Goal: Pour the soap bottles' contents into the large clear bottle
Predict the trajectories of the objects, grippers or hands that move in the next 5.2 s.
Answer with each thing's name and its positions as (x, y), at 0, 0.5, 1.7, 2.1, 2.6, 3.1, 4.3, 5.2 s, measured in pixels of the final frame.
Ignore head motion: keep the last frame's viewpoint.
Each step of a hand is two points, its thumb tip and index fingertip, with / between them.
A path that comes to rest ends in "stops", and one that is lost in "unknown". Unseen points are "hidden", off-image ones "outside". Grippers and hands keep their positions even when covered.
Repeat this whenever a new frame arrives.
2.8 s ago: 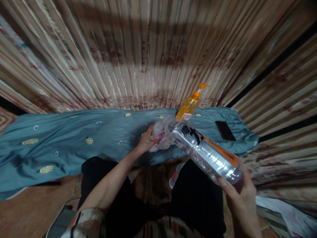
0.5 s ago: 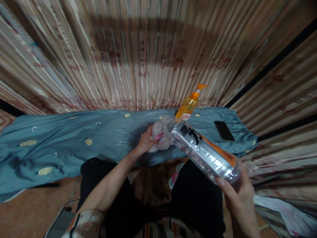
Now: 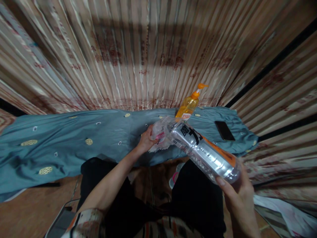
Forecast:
large clear bottle with silver and orange label: (204, 152) (203, 151) (198, 150) (198, 149) (199, 153) stops
right hand: (213, 172)/(225, 154) (214, 171)/(221, 155) (215, 166)/(210, 156) (215, 168)/(214, 155) (215, 178)/(213, 161) (214, 179)/(213, 163) (215, 178)/(220, 162) (214, 178)/(218, 160)

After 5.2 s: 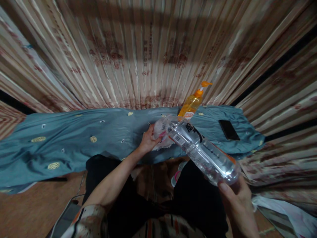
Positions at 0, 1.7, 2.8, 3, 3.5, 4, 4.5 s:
large clear bottle with silver and orange label: (204, 151) (198, 149) (202, 149) (202, 150) (198, 152) (198, 152) (195, 150)
left hand: (162, 138)/(158, 126) (163, 135)/(157, 122) (187, 153)/(183, 139) (194, 146)/(189, 135) (195, 144)/(193, 136) (170, 139)/(164, 125) (165, 137)/(156, 120)
right hand: (216, 177)/(221, 160) (212, 169)/(208, 159) (219, 174)/(221, 159) (210, 177)/(217, 160) (220, 173)/(203, 160) (218, 172)/(207, 160) (210, 171)/(207, 159)

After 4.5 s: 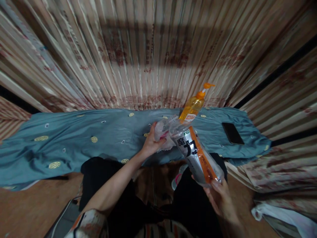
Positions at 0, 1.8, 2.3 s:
large clear bottle with silver and orange label: (196, 154) (204, 156) (204, 156)
right hand: (211, 176)/(209, 163) (214, 180)/(225, 157) (216, 179)/(221, 158)

